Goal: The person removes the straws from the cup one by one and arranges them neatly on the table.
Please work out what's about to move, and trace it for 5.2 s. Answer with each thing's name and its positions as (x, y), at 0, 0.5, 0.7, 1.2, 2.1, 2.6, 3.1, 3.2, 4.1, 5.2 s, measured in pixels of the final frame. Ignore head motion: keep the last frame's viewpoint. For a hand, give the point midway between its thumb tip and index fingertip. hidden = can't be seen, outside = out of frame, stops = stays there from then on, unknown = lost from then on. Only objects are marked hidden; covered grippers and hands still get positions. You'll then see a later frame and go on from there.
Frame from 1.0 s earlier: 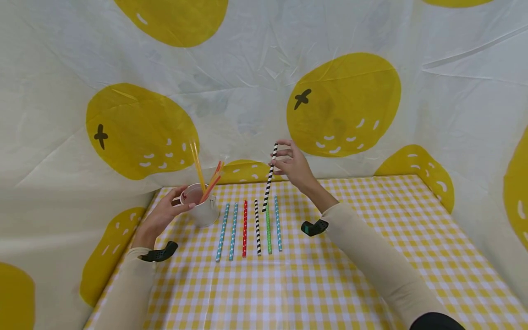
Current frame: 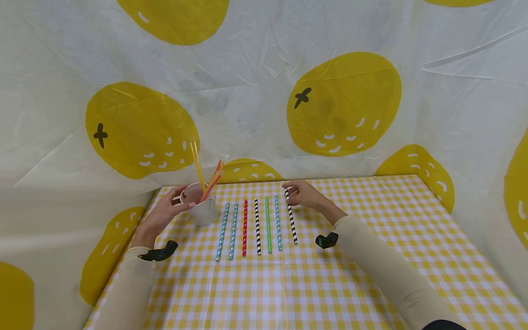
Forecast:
black-and-white striped straw: (291, 216) (292, 223) (290, 223) (289, 222) (291, 222) (292, 222) (293, 222) (293, 221) (289, 206) (289, 206)
right hand: (290, 194) (289, 204) (288, 203) (289, 202) (291, 202) (291, 202) (292, 201) (292, 201) (261, 182) (214, 189)

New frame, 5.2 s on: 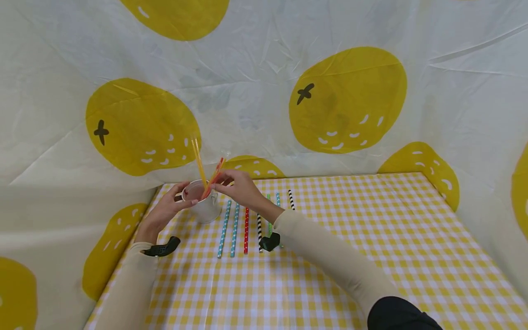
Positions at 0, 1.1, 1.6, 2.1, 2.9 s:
plain red straw: (213, 180) (218, 178) (223, 174) (227, 171) (237, 163)
right hand: (216, 186) (229, 170) (236, 163) (243, 158) (260, 145)

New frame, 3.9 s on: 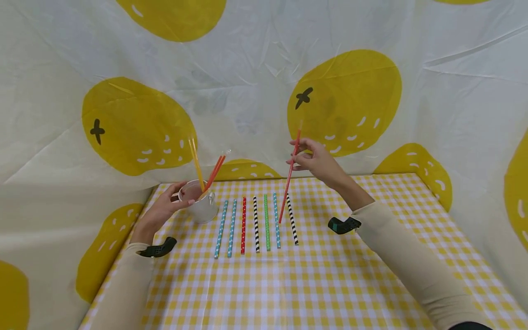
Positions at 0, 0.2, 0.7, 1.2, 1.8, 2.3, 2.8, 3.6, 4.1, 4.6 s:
plain red straw: (290, 177) (299, 180) (320, 193) (336, 205) (343, 216) (345, 219) (343, 220) (339, 219) (343, 219) (344, 219)
right hand: (296, 151) (304, 154) (323, 166) (335, 180) (343, 195) (344, 200) (344, 201) (341, 205) (346, 204) (343, 197)

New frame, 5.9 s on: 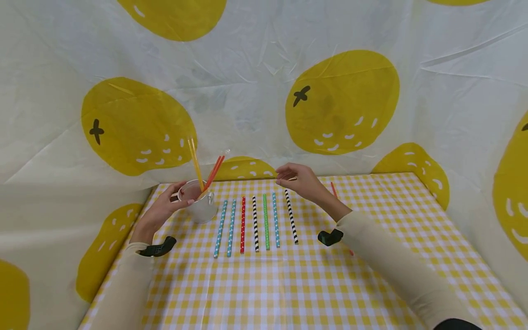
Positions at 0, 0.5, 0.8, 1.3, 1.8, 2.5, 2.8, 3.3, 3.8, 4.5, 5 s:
plain yellow straw: (204, 193) (204, 193) (204, 193) (204, 193) (203, 195) (205, 188) (207, 182) (213, 175) (231, 163) (267, 169) (290, 181)
right hand: (281, 178) (255, 185) (240, 188) (216, 194) (205, 200) (208, 192) (211, 183) (221, 170) (237, 162) (267, 166) (291, 166)

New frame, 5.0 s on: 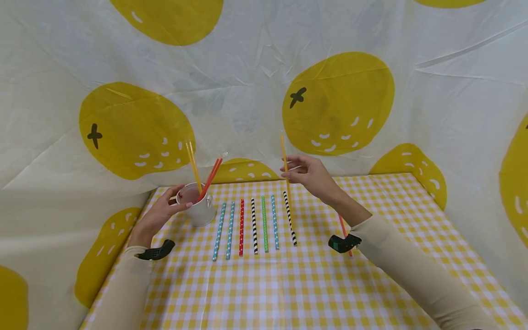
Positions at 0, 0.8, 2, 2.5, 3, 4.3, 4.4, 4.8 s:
plain yellow straw: (288, 182) (317, 193) (353, 210) (355, 219) (354, 219) (356, 228) stops
right hand: (288, 167) (318, 171) (355, 192) (353, 199) (354, 200) (349, 190) (345, 187) (329, 181)

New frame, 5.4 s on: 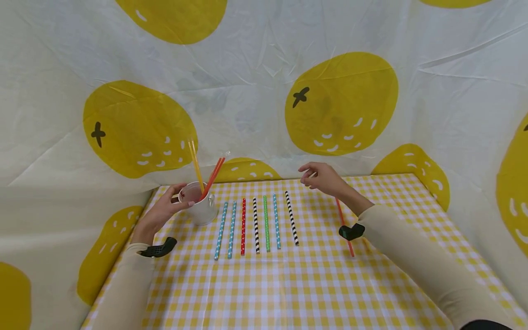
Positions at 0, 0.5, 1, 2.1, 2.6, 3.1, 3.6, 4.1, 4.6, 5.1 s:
plain red straw: (212, 178) (212, 178) (212, 178) (212, 178) (212, 178) (214, 181) (217, 178) (224, 172) (235, 168) (256, 175)
right hand: (304, 176) (281, 178) (263, 181) (234, 179) (222, 181) (222, 183) (226, 178) (239, 168) (257, 158) (271, 160)

